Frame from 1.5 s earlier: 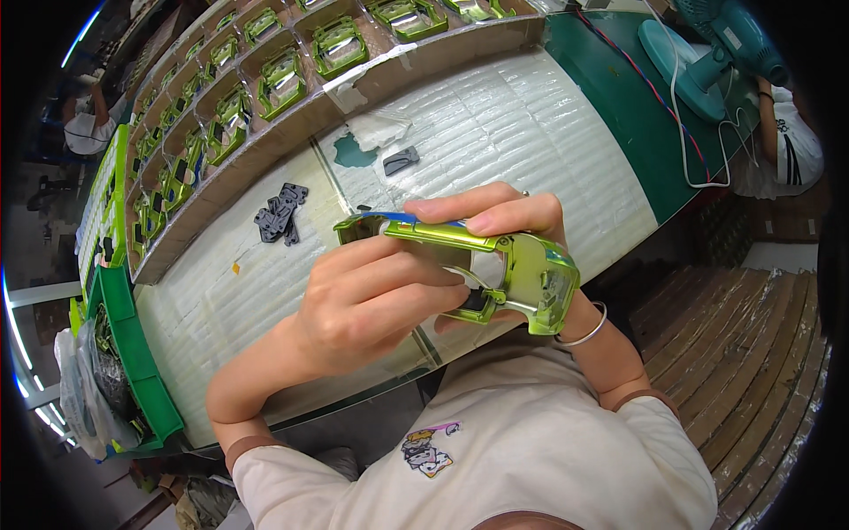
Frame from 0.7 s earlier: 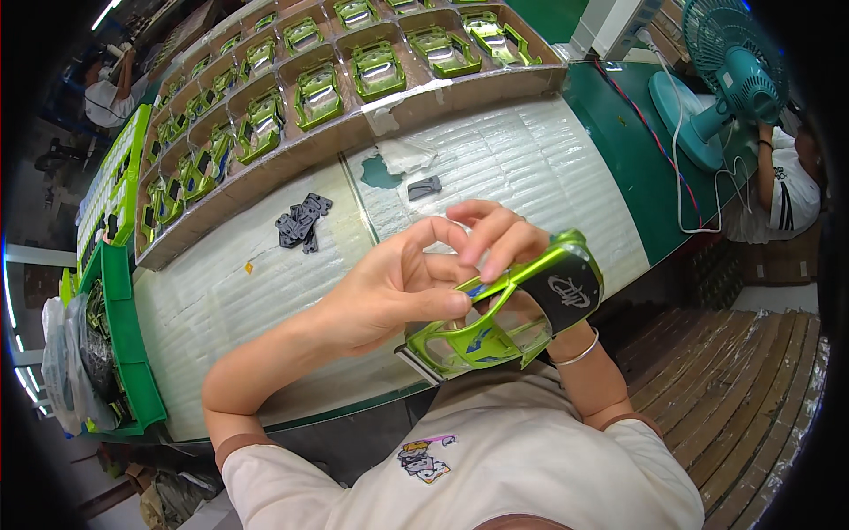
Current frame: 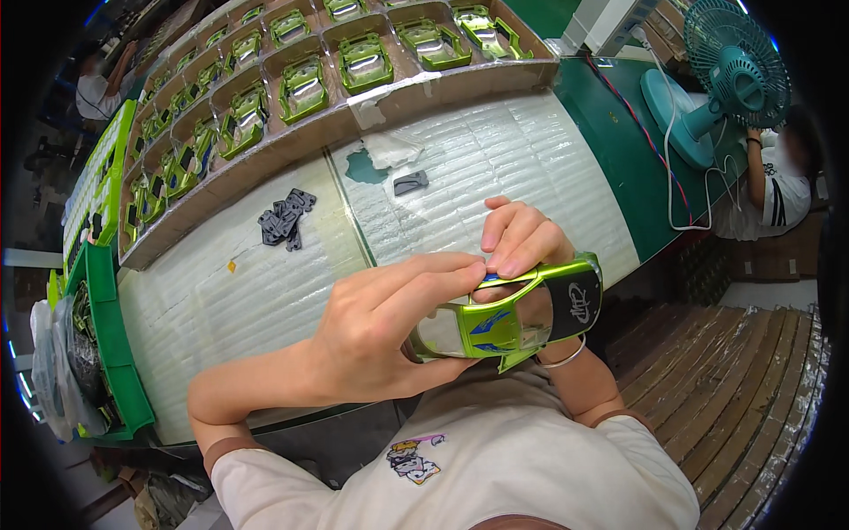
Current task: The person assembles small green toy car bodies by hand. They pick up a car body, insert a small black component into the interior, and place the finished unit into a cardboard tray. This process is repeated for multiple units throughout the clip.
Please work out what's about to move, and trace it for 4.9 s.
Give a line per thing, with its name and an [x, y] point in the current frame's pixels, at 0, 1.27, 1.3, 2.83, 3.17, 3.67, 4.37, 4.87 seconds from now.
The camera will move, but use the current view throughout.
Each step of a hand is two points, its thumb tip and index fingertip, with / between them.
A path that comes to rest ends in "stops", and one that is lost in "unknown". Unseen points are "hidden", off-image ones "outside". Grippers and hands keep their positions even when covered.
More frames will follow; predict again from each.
green toy car body: [504, 315] [456, 180] [461, 199] [466, 252] [458, 246] [454, 244] [465, 276] [468, 284]
small black plastic part: [411, 183] [411, 183] [411, 183] [446, 223] [449, 225] [442, 222] [444, 239] hidden
left hand: [466, 345]/[480, 273] [392, 224]/[414, 186] [406, 236]/[433, 202] [408, 251]/[417, 231] [423, 240]/[431, 231] [431, 229]/[407, 237] [440, 249]/[445, 223] [450, 241]/[471, 189]
right hand: [457, 303]/[504, 271] [482, 281]/[454, 188] [485, 271]/[459, 185] [437, 304]/[443, 228] [427, 306]/[445, 226] [414, 304]/[443, 218] [414, 314]/[455, 233] [419, 314]/[454, 216]

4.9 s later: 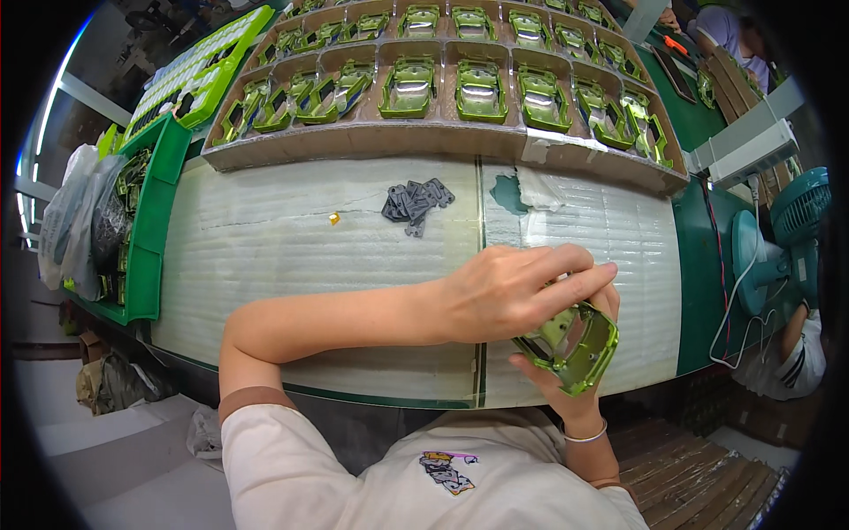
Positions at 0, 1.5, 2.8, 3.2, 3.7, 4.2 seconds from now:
green toy car body: [568, 339] [503, 301] [511, 321] [537, 341] [557, 361] [553, 341]
left hand: [566, 297]/[613, 267] [536, 294]/[543, 272] [539, 318]/[545, 298] [568, 343]/[561, 324] [547, 349]/[562, 342] [559, 325]/[554, 332]
right hand: [506, 345]/[583, 279] [544, 310]/[571, 284] [547, 317]/[569, 302] [556, 330]/[566, 328] [546, 331]/[553, 342] [553, 315]/[552, 316]

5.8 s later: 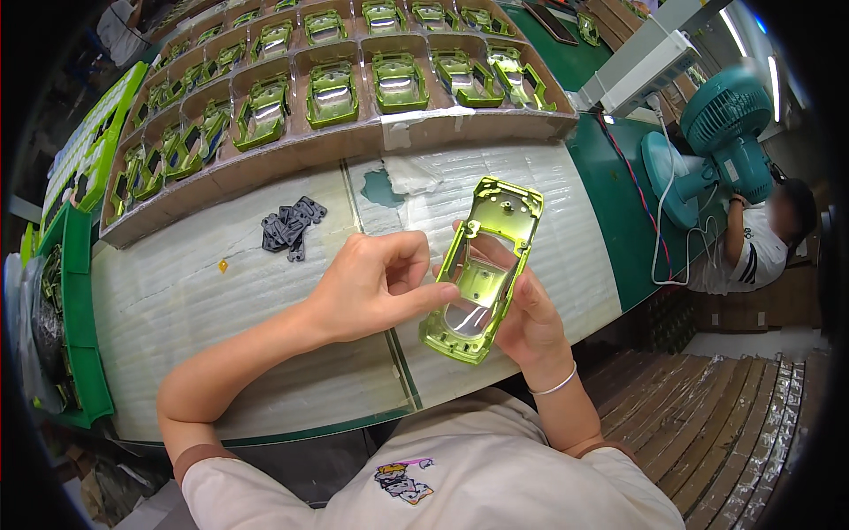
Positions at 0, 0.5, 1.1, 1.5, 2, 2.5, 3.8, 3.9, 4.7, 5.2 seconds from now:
green toy car body: [483, 269] [467, 290] [481, 253] outside outside hidden outside stops
green toy car body: [245, 17] [245, 17] [245, 17] [245, 17] [245, 17] hidden [525, 258] [529, 258] [514, 260] [516, 291]
small black plastic part: hidden [440, 269] [470, 227] hidden hidden hidden hidden hidden hidden hidden
left hand: [445, 293]/[398, 291] [433, 285]/[411, 286] [449, 304]/[451, 214] outside outside [296, 8]/[282, 6] [454, 272]/[476, 260] [431, 254]/[447, 236] [332, 189]/[344, 168] [427, 264]/[431, 235]
right hand: [514, 277]/[465, 232] [449, 348]/[450, 259] [456, 315]/[492, 219] [478, 325]/[477, 299] [483, 329]/[476, 307] [497, 331]/[497, 314] [541, 274]/[541, 221] [540, 271]/[543, 220] [498, 290]/[525, 218] [506, 295]/[500, 240]

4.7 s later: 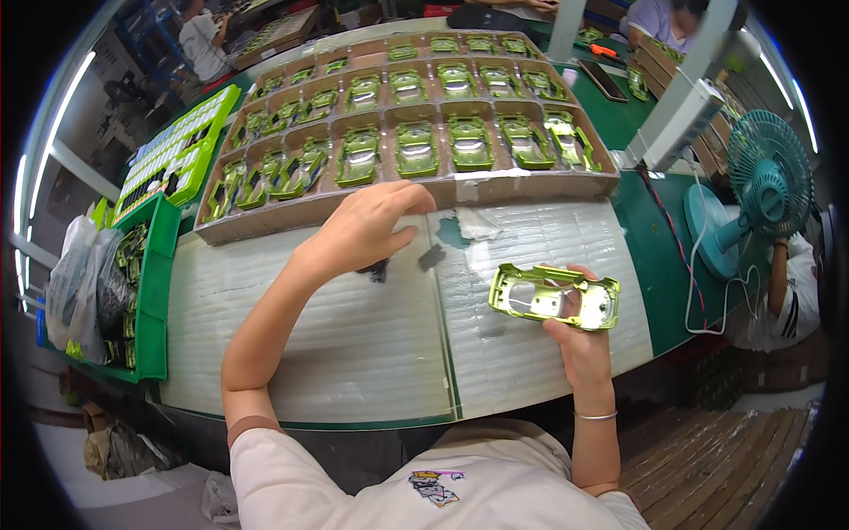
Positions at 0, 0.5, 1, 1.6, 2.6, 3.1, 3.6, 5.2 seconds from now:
green toy car body: [553, 297] [553, 322] [603, 294] [603, 294] [603, 294] [599, 274] [593, 247] [551, 322]
handful of black plastic parts: hidden hidden [500, 16] [509, 82] [523, 279] stops
left hand: [412, 228]/[423, 212] [484, 298]/[489, 274] [439, 47]/[455, 63] [447, 57]/[481, 48] [476, 215]/[497, 200] [488, 275]/[486, 259] [487, 288]/[491, 267] [517, 346]/[534, 336]
right hand: [540, 324]/[569, 265] [545, 327]/[546, 283] [610, 231]/[613, 215] [540, 63]/[498, 54] [638, 256]/[620, 223] [593, 302]/[624, 248] [638, 253]/[591, 228] [542, 351]/[569, 303]

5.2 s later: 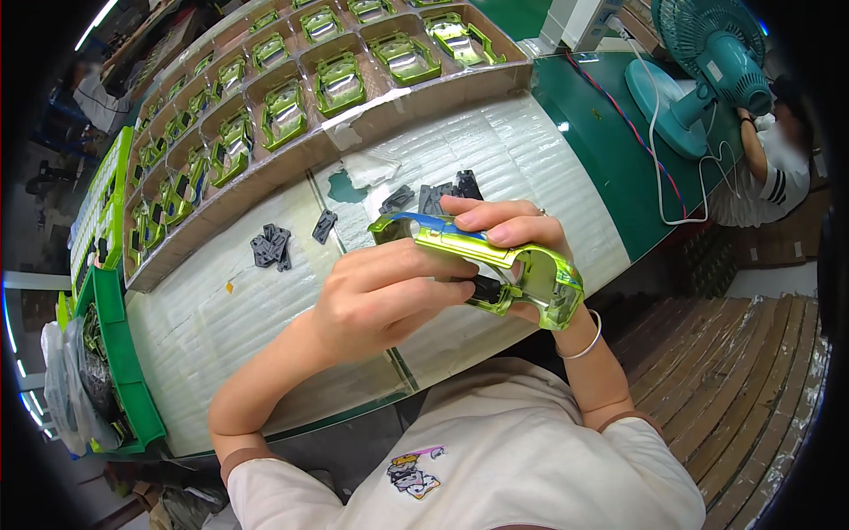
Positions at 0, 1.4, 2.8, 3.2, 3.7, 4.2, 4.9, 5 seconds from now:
green toy car body: [478, 262] [473, 247] [444, 241] [465, 240] [465, 232] [462, 235] [472, 242] [483, 241]
small black plastic part: [486, 288] [461, 216] [431, 214] [457, 213] [456, 209] [455, 210] hidden hidden
left hand: [447, 300]/[459, 286] [456, 231]/[458, 200] [413, 234]/[414, 218] [436, 228]/[432, 214] [442, 219]/[424, 217] [445, 221]/[445, 198] [465, 224]/[468, 191] [473, 230]/[475, 199]
right hand: [474, 303]/[488, 237] [476, 284]/[483, 190] [422, 284]/[439, 205] [435, 295]/[464, 201] [429, 291]/[463, 205] [422, 284]/[456, 204] [445, 295]/[465, 221] [449, 295]/[475, 220]

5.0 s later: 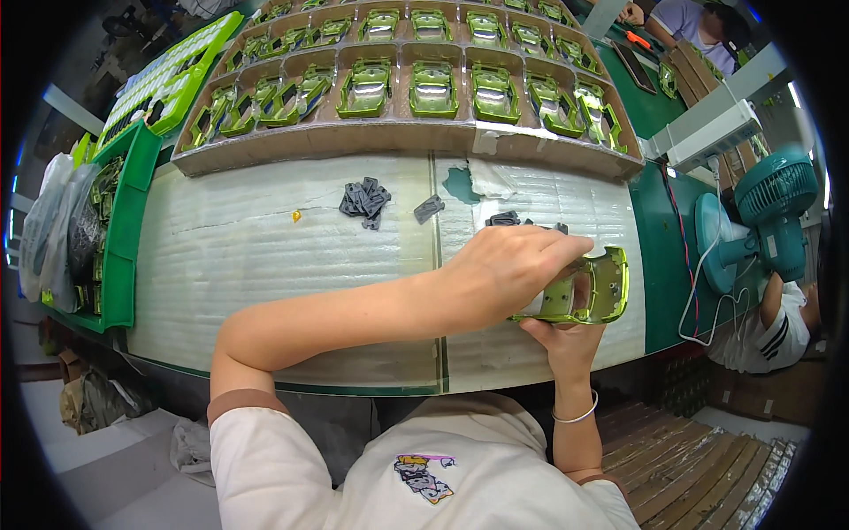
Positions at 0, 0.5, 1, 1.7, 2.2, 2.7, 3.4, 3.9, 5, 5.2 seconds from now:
green toy car body: [573, 289] [597, 276] [593, 272] [565, 305] [556, 312] [557, 315] [558, 316] [570, 303] [577, 324] [581, 326]
small black plastic part: [428, 208] [428, 208] [458, 235] [550, 332] [541, 337] [542, 341] [545, 346] hidden hidden hidden
left hand: [559, 276]/[575, 253] [438, 202]/[432, 180] [446, 233]/[448, 217] [504, 328]/[541, 314] [493, 334]/[526, 322] [503, 337]/[529, 337] [508, 345]/[542, 338] [545, 312]/[555, 228] [537, 353]/[573, 286] [537, 348]/[571, 288]
right hand: [516, 320]/[557, 268] [558, 303]/[616, 236] [548, 292]/[619, 244] [548, 336]/[573, 278] [541, 349]/[562, 291] [515, 346]/[569, 287] [511, 354]/[569, 278] [573, 280]/[585, 224] [543, 301]/[578, 286] [560, 306]/[583, 288]

